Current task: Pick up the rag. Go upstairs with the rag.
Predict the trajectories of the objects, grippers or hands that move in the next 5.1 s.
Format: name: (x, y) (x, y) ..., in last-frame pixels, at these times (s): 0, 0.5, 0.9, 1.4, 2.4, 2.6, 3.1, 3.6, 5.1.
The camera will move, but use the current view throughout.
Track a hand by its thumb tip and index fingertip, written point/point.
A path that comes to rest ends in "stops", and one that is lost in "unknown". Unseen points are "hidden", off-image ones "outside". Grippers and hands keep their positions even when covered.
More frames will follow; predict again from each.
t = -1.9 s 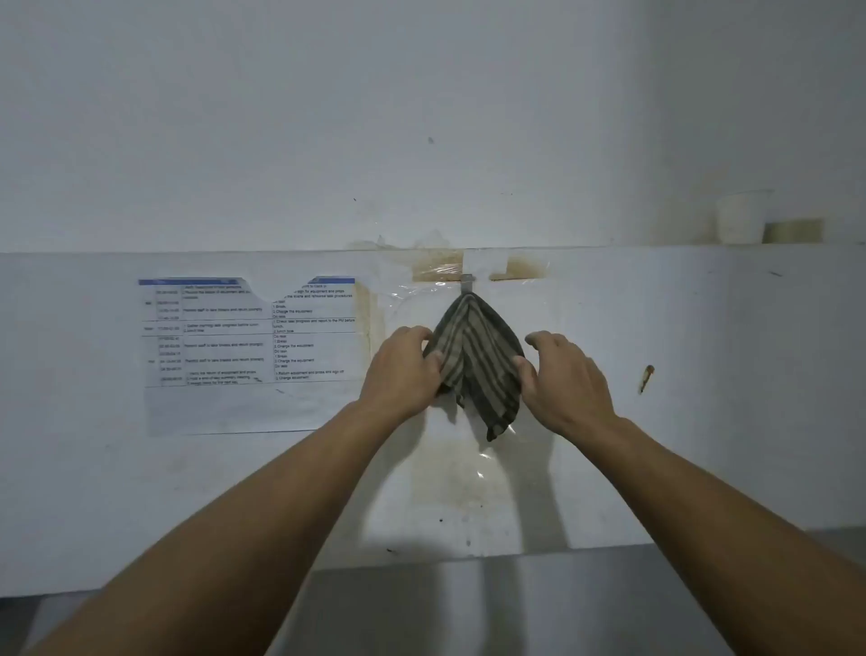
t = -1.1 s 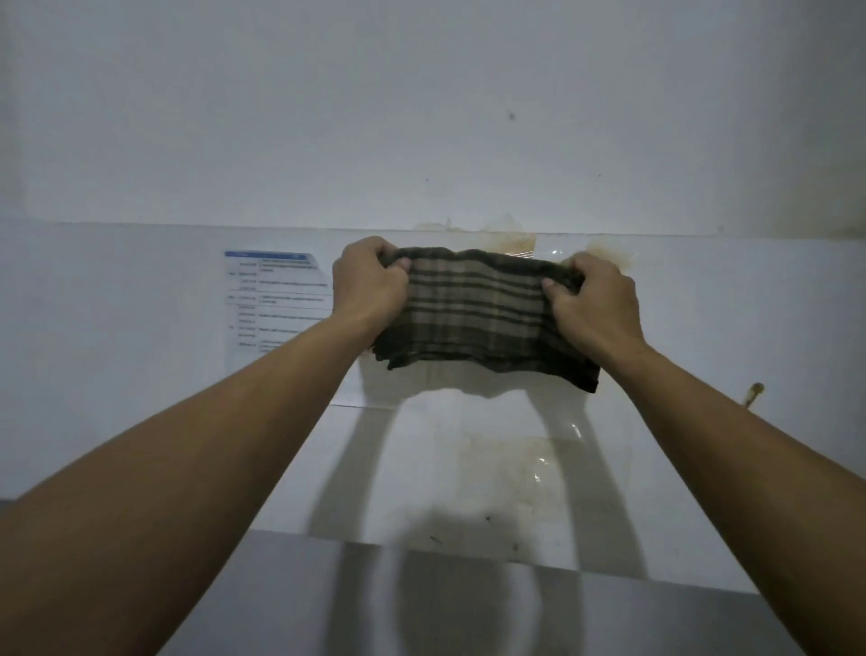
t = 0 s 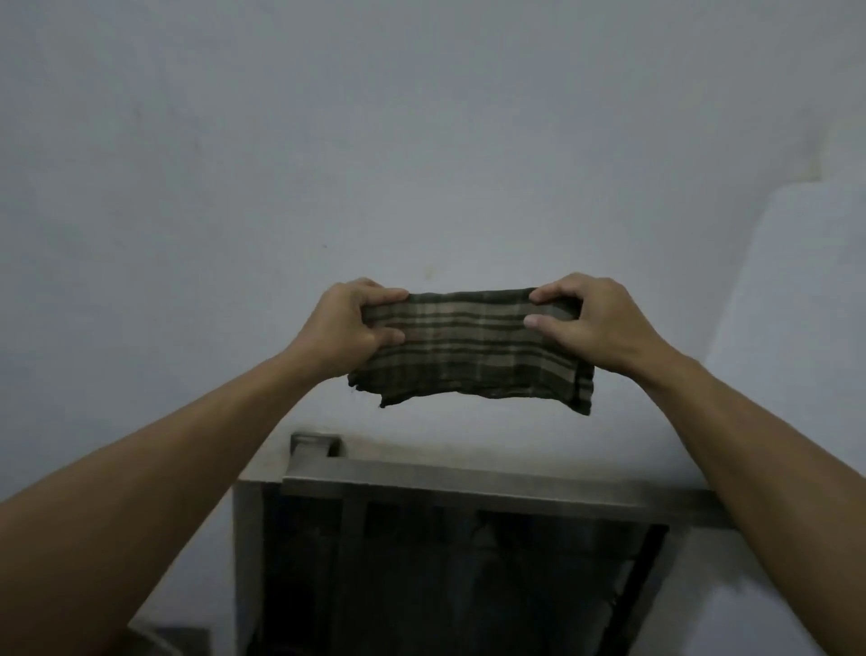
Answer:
green plaid rag: (471, 346) (143, 363) outside hidden hidden hidden hidden hidden hidden
left hand: (404, 334)/(408, 295) (4, 386)/(16, 337) outside unknown
right hand: (528, 322)/(529, 302) (241, 332)/(211, 306) outside unknown

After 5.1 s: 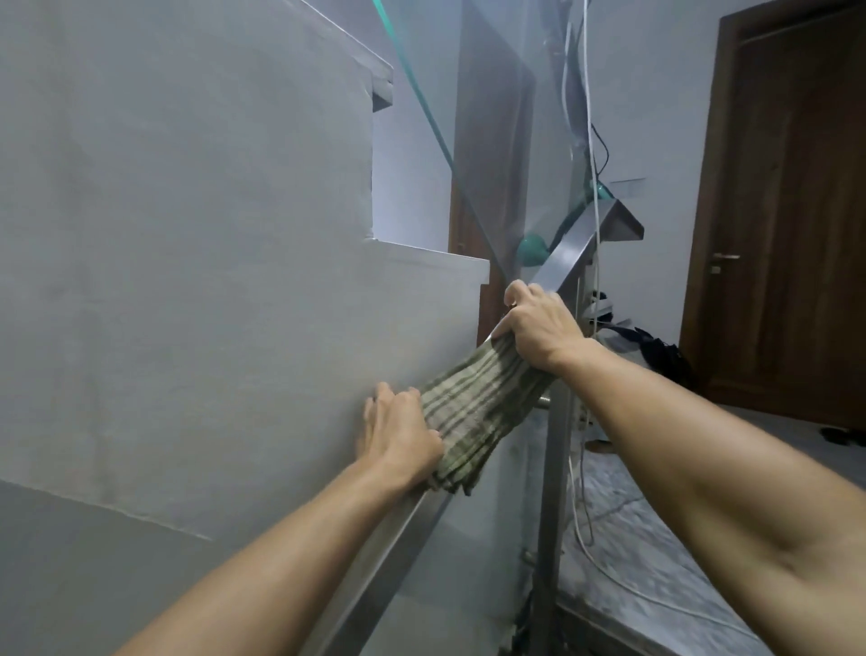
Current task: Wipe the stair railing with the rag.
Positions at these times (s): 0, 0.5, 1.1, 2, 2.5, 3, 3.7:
green plaid rag: (476, 406) (480, 379) (451, 421) outside outside hidden hidden
left hand: (431, 429)/(416, 414) (494, 409)/(477, 360) (462, 456)/(439, 399) outside outside unknown
right hand: (500, 328)/(486, 329) (518, 341)/(497, 330) (486, 386)/(475, 360) outside/(287, 591) outside unknown

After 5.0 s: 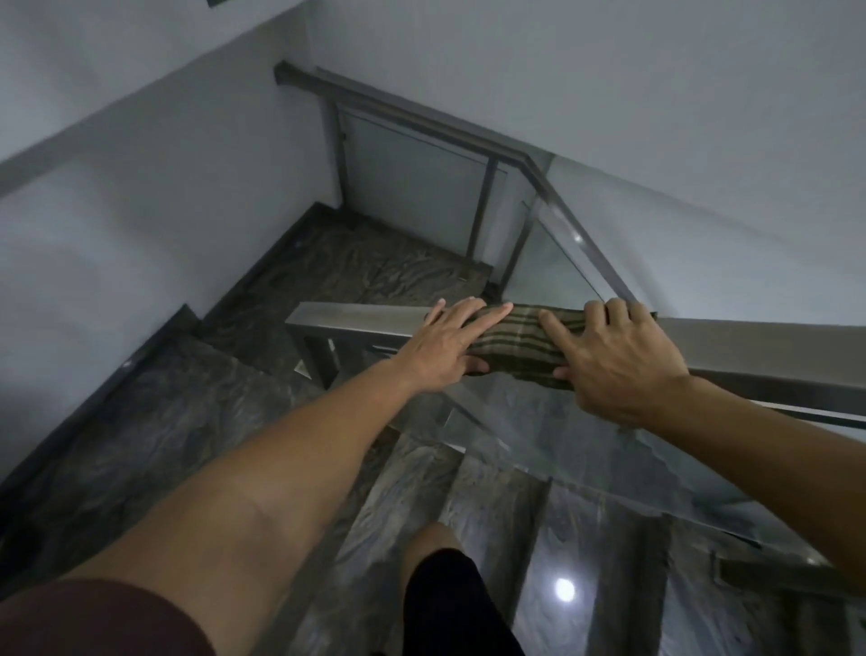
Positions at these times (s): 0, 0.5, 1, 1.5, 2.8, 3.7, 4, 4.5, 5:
green plaid rag: (524, 341) (364, 322) (320, 319) (308, 312) (307, 331) (314, 347) (325, 340) (324, 340) (346, 325)
left hand: (486, 359)/(503, 299) (347, 340)/(356, 294) (310, 334)/(316, 292) (282, 321)/(312, 288) (306, 331)/(326, 330) (317, 331)/(325, 344) (322, 326)/(341, 340) (315, 324)/(335, 339) (356, 325)/(367, 341)
right hand: (552, 366)/(547, 306) (369, 340)/(372, 297) (318, 327)/(339, 297) (311, 335)/(330, 301) (305, 336)/(291, 325) (303, 352)/(314, 369) (308, 345)/(319, 363) (306, 344)/(314, 364) (332, 314)/(339, 330)

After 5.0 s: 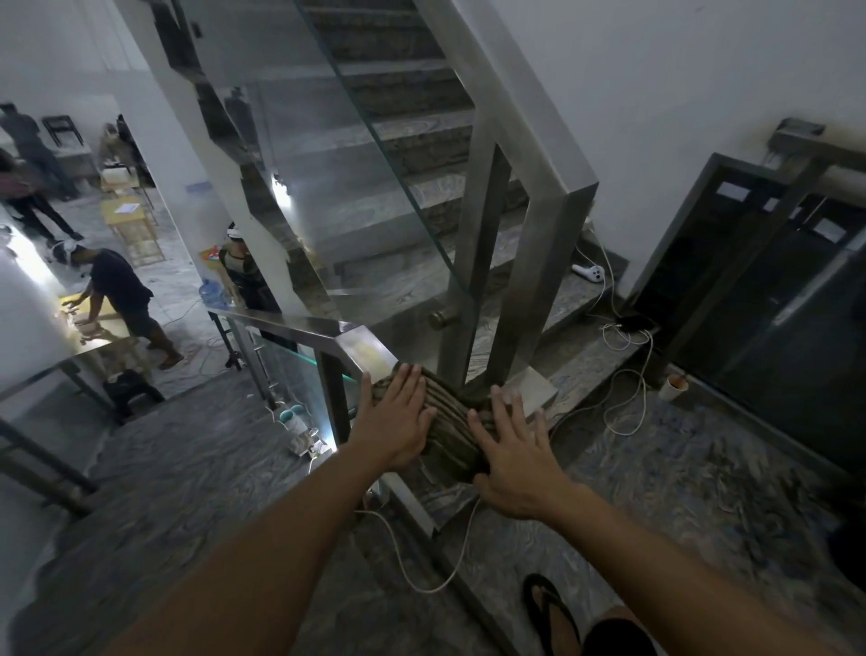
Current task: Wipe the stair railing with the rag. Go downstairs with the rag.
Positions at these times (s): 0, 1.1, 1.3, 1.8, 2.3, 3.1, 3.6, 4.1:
green plaid rag: (451, 425) (388, 377) (385, 375) (390, 385) (418, 436) (563, 526) (731, 521) outside
left hand: (433, 404)/(424, 370) (378, 345)/(376, 318) (375, 344)/(371, 318) (372, 365)/(366, 335) (398, 411)/(397, 370) (530, 537)/(528, 508) (669, 480)/(682, 467) (803, 453)/(809, 423)
right hand: (472, 469)/(471, 402) (381, 419)/(400, 367) (380, 416)/(397, 365) (402, 435)/(402, 386) (451, 489)/(429, 445) (649, 555)/(593, 516) (823, 550)/(792, 524) outside

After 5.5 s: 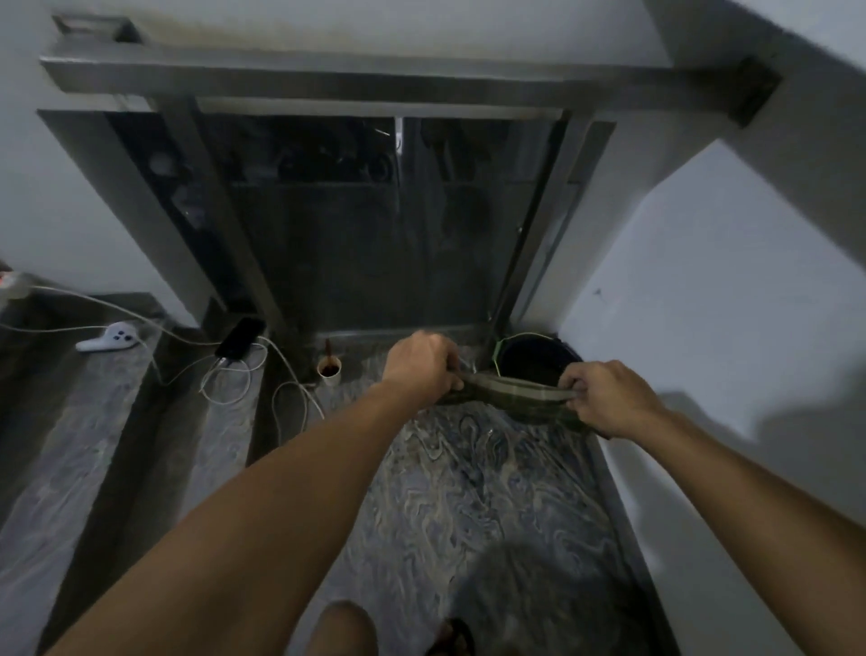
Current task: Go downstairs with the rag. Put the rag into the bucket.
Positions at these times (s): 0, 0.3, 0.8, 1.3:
green plaid rag: (516, 398) (527, 382) (544, 387) (540, 387)
left hand: (462, 379)/(458, 366) (492, 371)/(489, 363) (519, 372)/(518, 369) (522, 370)/(518, 364)

